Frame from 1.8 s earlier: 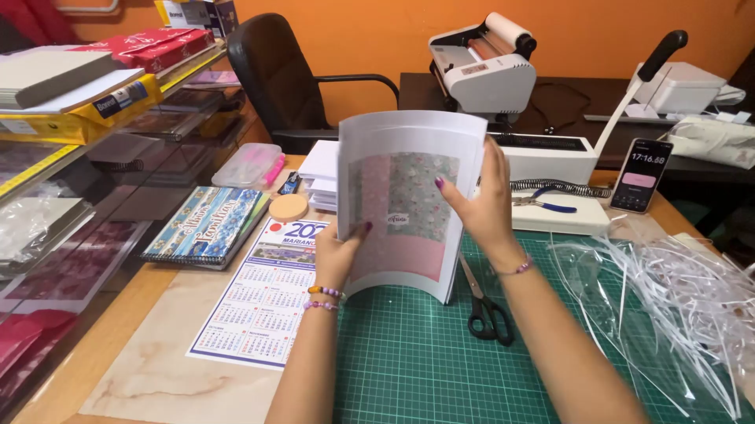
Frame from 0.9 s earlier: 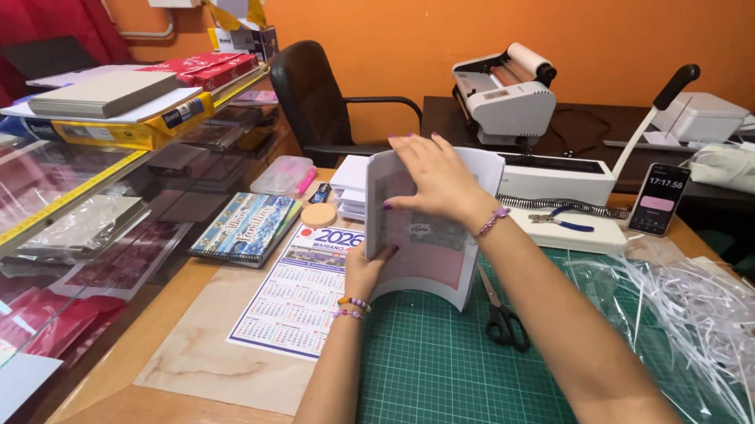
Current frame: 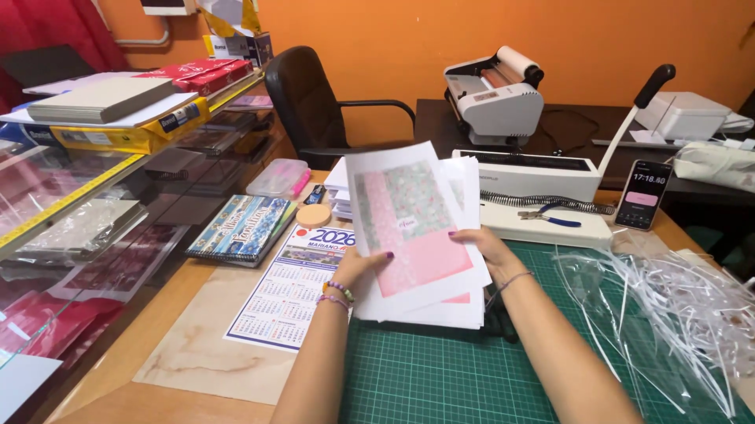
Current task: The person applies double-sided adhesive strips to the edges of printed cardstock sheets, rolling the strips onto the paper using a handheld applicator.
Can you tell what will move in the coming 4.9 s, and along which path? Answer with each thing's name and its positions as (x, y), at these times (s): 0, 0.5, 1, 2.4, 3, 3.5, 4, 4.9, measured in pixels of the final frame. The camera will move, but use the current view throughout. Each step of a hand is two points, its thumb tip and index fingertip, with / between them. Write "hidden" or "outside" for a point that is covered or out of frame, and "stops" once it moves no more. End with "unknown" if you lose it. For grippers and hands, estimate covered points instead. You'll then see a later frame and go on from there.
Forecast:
stack of printed sheets: (434, 253) (423, 287) (494, 284) stops
pink and green floral sheet with small label: (409, 227) (416, 287) (456, 296) (456, 296) (456, 296) (456, 296) (456, 296) (433, 285)
black-handled scissors: (495, 316) (495, 316) (495, 316) (517, 247) (469, 273) (473, 272) (482, 278) (524, 265)
left hand: (398, 255)/(388, 251) (388, 289)/(386, 284) (367, 263)/(358, 252) (412, 273)/(395, 252) (457, 326)/(438, 289) (457, 328)/(438, 290) (433, 299)/(430, 275) (392, 282)/(388, 288)
right hand: (451, 241)/(448, 226) (448, 273)/(446, 258) (480, 288)/(479, 270) (507, 260)/(510, 243) (461, 296)/(456, 275) (458, 292)/(456, 276) (459, 296)/(461, 286) (516, 286)/(521, 277)

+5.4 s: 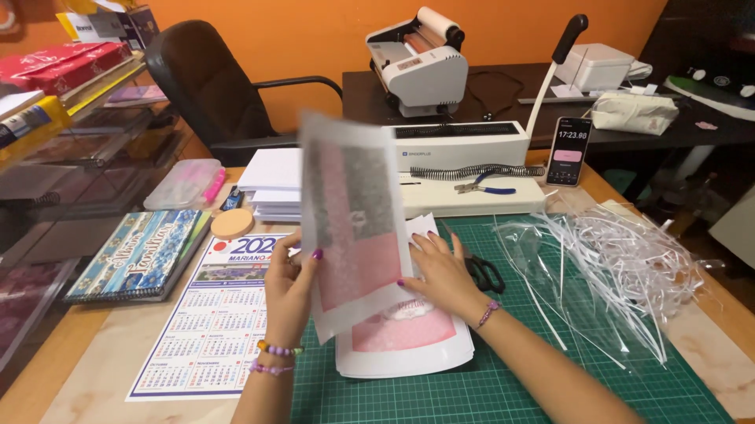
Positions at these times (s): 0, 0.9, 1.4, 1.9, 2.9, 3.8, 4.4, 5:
pink and green floral sheet with small label: (355, 224) (398, 274) (387, 284) (391, 263) (389, 286) (390, 289) (395, 295) (400, 285)
left hand: (315, 255)/(308, 241) (385, 318)/(393, 306) (346, 337)/(362, 323) (339, 298)/(358, 283) (340, 306)/(345, 313) (401, 336)/(388, 274) (394, 311)/(389, 289) (388, 301)/(392, 278)
right hand: (402, 281)/(409, 249) (418, 336)/(402, 297) (454, 326)/(430, 321) (466, 279)/(457, 273) (448, 310)/(434, 301) (402, 272)/(419, 279) (416, 310)/(399, 286) (421, 307)/(398, 274)

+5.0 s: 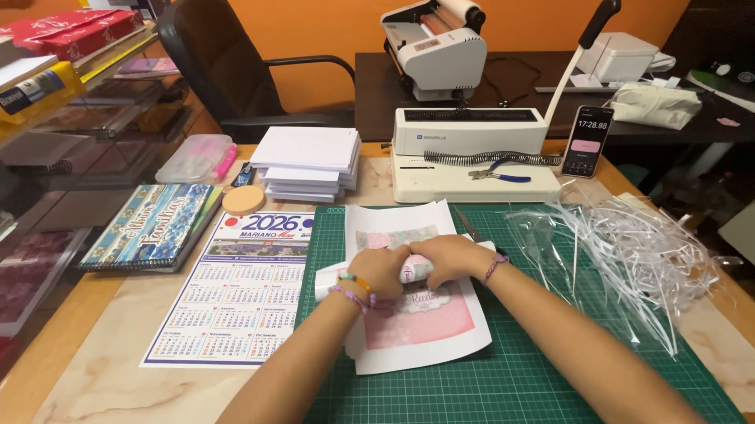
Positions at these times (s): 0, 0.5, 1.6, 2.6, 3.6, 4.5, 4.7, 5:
pink and green floral sheet with small label: (413, 267) (410, 253) (416, 241) (408, 243) (408, 237) (406, 228) (408, 231) (417, 203)
left hand: (399, 284)/(403, 261) (391, 247)/(398, 244) (408, 267)/(409, 233) (390, 254)/(387, 245) (389, 227)/(387, 229) (355, 215)/(359, 213) (363, 240)/(360, 225) (375, 240)/(377, 207)
right hand: (433, 291)/(410, 257) (428, 269)/(410, 242) (436, 249)/(424, 223) (434, 248)/(431, 236) (431, 265)/(433, 256) (454, 256)/(463, 252) (456, 244)/(449, 217) (452, 203)/(456, 165)

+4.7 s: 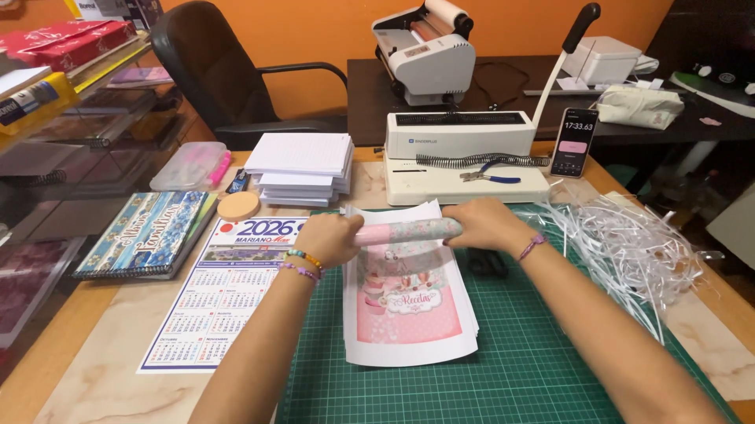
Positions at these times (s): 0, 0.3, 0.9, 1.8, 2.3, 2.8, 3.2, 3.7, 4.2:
stack of printed sheets: (406, 284) (406, 284) (406, 284) (406, 284) (406, 284) (406, 284) (406, 284) (406, 284) (431, 283)
pink and green floral sheet with small label: (401, 232) (409, 204) (417, 213) (397, 231) (369, 256) (257, 310) (246, 322) stops
pink Recetas cover sheet: (406, 283) (406, 283) (406, 283) (406, 283) (406, 283) (406, 283) (410, 282) (421, 280) (424, 283)
left hand: (358, 243)/(354, 228) (369, 242)/(370, 209) (384, 205)/(386, 196) (350, 235)/(339, 211) (321, 234)/(306, 210) (214, 291)/(200, 262) (278, 292)/(261, 268) (359, 286)/(385, 272) (361, 290)/(385, 285)
right hand: (449, 244)/(441, 218) (444, 204)/(446, 166) (444, 185)/(437, 173) (441, 207)/(437, 197) (422, 233)/(420, 218) (373, 254)/(359, 234) (426, 254)/(421, 231) (441, 257)/(442, 225) (450, 263)/(441, 235)

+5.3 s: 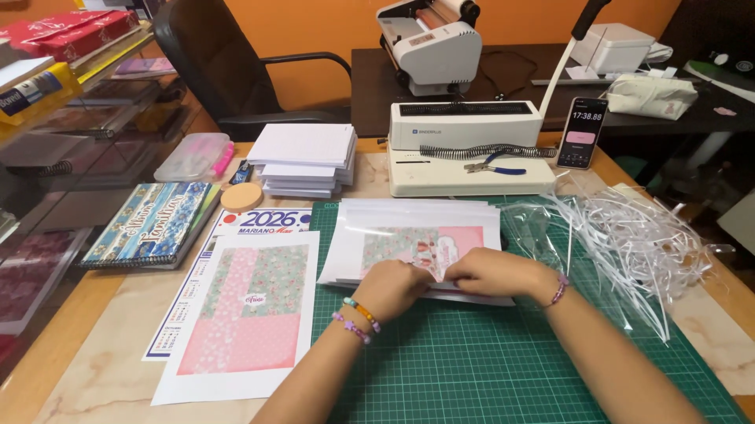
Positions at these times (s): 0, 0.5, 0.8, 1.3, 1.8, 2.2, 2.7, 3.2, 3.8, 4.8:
pink Recetas cover sheet: (419, 251) (421, 222) (366, 174) (400, 252) (409, 260) (418, 258) (425, 265) (442, 273) (438, 272) (432, 251)
left hand: (425, 288)/(426, 286) (403, 239)/(411, 235) (384, 200)/(373, 184) (418, 294)/(408, 295) (400, 295)/(399, 291) (404, 274)/(398, 276) (404, 255)/(379, 272) (429, 291)/(437, 252) (428, 287)/(434, 266) (416, 279)/(431, 249)
right hand: (457, 289)/(443, 291) (453, 202)/(455, 173) (406, 248)/(415, 190) (450, 287)/(430, 277) (461, 294)/(448, 293) (440, 276)/(438, 281) (450, 257)/(466, 270) (456, 252)/(458, 262) (450, 292)/(438, 266) (451, 270)/(428, 240)

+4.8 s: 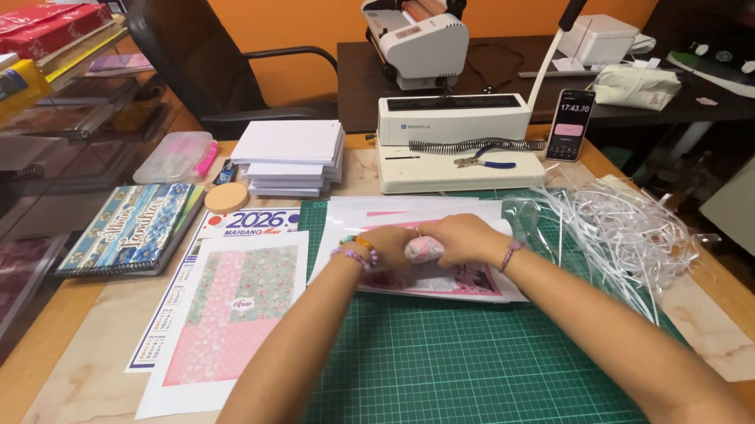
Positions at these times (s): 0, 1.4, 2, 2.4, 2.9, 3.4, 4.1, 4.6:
pink Recetas cover sheet: (423, 249) (421, 232) (419, 234) (417, 234) (418, 235) (416, 231) (407, 223) (415, 223)
left hand: (408, 277)/(422, 246) (418, 259)/(405, 233) (400, 256)/(407, 230) (392, 239)/(398, 230) (398, 239)/(395, 236) (375, 227)/(380, 221) (343, 181)/(365, 197) (402, 253)/(405, 221)
right hand: (443, 267)/(419, 237) (431, 250)/(422, 223) (439, 246)/(429, 226) (434, 249)/(431, 232) (430, 245)/(434, 235) (445, 254)/(444, 245) (447, 240)/(442, 227) (431, 237)/(426, 224)

